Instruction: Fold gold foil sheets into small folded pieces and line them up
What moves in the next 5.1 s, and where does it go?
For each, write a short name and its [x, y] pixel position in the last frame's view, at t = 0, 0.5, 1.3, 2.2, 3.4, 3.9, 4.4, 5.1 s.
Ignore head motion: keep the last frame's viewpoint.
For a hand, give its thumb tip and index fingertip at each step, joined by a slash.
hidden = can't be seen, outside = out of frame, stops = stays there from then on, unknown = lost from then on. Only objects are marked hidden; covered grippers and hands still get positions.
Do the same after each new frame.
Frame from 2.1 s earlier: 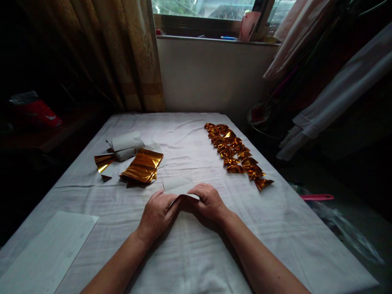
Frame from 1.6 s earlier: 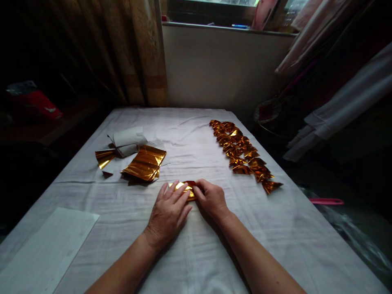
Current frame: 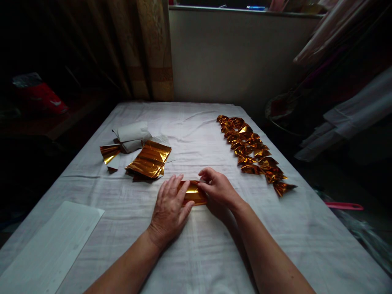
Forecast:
gold foil sheet with white backing: [192, 193] [187, 197] [186, 198] [186, 196] [189, 195] [187, 194] [186, 195] [188, 171]
left hand: [189, 200]/[189, 182] [177, 188]/[174, 191] [175, 187]/[173, 191] [181, 194]/[180, 190] [191, 205]/[181, 190] [184, 207]/[180, 190] [171, 208]/[179, 188] [186, 185]/[187, 184]
right hand: [201, 184]/[199, 178] [200, 190]/[198, 184] [197, 184]/[194, 181] [189, 196]/[192, 197] [203, 203]/[201, 200] [203, 203]/[201, 200] [203, 203]/[201, 200] [202, 177]/[200, 176]

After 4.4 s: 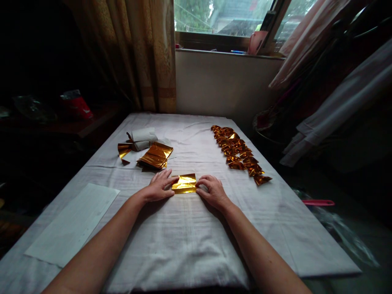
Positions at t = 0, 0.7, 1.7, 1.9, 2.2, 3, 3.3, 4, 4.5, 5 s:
gold foil sheet with white backing: [184, 183] [186, 165] [185, 161] [185, 161] [185, 161] [186, 157] [186, 157] [185, 165] [182, 169] [186, 167]
left hand: [172, 193]/[178, 179] [184, 175]/[185, 175] [184, 168]/[185, 167] [183, 167]/[184, 167] [183, 167]/[184, 167] [183, 161]/[174, 151] [181, 160]/[178, 154] [177, 162]/[180, 158] [177, 162]/[179, 159] [189, 175]/[186, 173]
right hand: [198, 189]/[196, 187] [197, 171]/[196, 170] [192, 167]/[191, 165] [192, 166]/[191, 166] [192, 167]/[191, 167] [196, 156]/[194, 161] [195, 156]/[194, 161] [194, 166]/[191, 162] [195, 166]/[190, 161] [195, 169]/[191, 168]

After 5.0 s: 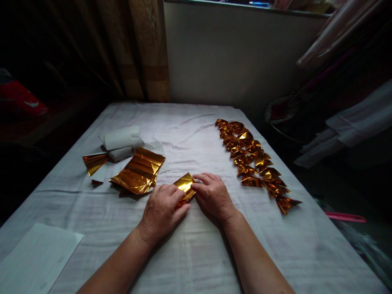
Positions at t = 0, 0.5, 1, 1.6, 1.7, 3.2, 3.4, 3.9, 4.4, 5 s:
gold foil sheet with white backing: [183, 188] [181, 184] [179, 184] [179, 183] [179, 184] [188, 179] [190, 177] [190, 178] [179, 171] [171, 171]
left hand: [188, 202]/[183, 198] [179, 195]/[176, 199] [173, 194]/[173, 193] [172, 194]/[173, 194] [172, 194]/[173, 194] [186, 205]/[188, 193] [185, 204]/[186, 192] [183, 201]/[185, 186] [183, 200]/[182, 178] [174, 188]/[172, 190]
right hand: [196, 189]/[190, 188] [196, 188]/[193, 187] [193, 182]/[196, 185] [180, 189]/[190, 176] [184, 185]/[192, 176] [204, 179]/[198, 168] [205, 179]/[202, 167] [205, 183]/[201, 166] [187, 185]/[186, 167] [182, 191]/[179, 168]

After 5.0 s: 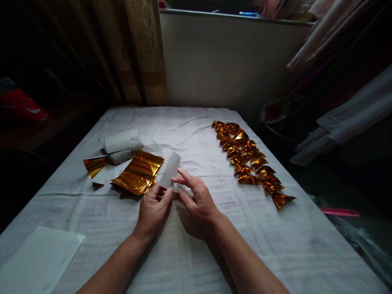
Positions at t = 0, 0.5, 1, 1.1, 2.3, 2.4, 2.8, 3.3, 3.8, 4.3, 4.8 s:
gold foil sheet with white backing: [170, 171] [183, 189] [187, 195] [186, 195] [187, 191] [186, 190] [186, 190] [186, 191] [186, 191] [188, 193] [186, 188]
left hand: [173, 188]/[171, 190] [166, 191]/[173, 186] [176, 201]/[183, 199] [179, 205]/[184, 202] [186, 205]/[186, 202] [186, 205]/[186, 202] [184, 203]/[185, 201] [179, 205]/[184, 199] [180, 206]/[184, 198] [181, 212]/[182, 195] [179, 199]/[180, 197]
right hand: [181, 191]/[177, 168] [192, 185]/[192, 162] [202, 196]/[191, 189] [202, 201]/[192, 194] [199, 195]/[198, 186] [193, 198]/[194, 183] [193, 200]/[193, 182] [199, 197]/[201, 180] [199, 198]/[200, 177] [208, 199]/[203, 185] [201, 190]/[199, 189]

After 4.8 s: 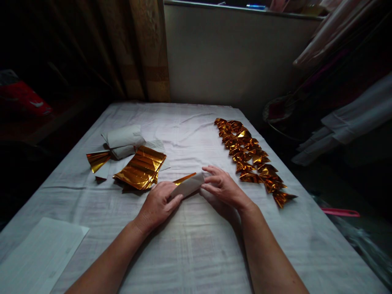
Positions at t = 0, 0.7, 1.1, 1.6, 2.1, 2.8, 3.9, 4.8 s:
left hand: [180, 195]/[182, 193] [175, 188]/[173, 171] [189, 213]/[189, 189] [185, 204]/[188, 188] [185, 202]/[187, 188] [179, 192]/[179, 192] [178, 194]/[183, 186] [187, 204]/[188, 189]
right hand: [203, 187]/[200, 186] [200, 180]/[206, 190] [203, 183]/[199, 171] [208, 202]/[194, 192] [207, 200]/[194, 192] [200, 189]/[194, 191] [194, 180]/[197, 185] [195, 185]/[196, 179]

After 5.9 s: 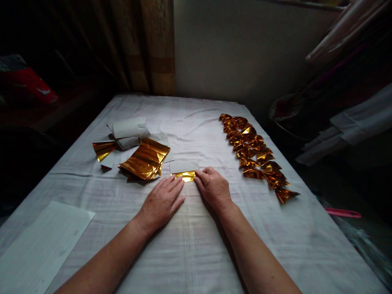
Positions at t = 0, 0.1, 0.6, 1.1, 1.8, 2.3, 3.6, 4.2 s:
gold foil sheet with white backing: [184, 174] [183, 174] [186, 176] [191, 182] [192, 180] [191, 179] [190, 179] [194, 179]
left hand: [183, 197]/[185, 182] [178, 198]/[181, 183] [181, 199]/[184, 189] [186, 198]/[186, 195] [183, 189]/[183, 189] [181, 187]/[179, 190] [179, 186]/[179, 186] [186, 191]/[188, 186]
right hand: [196, 177]/[194, 174] [196, 177]/[194, 174] [195, 183]/[194, 181] [195, 195]/[190, 188] [192, 188]/[190, 189] [189, 185]/[192, 188] [190, 185]/[192, 185] [207, 184]/[202, 173]

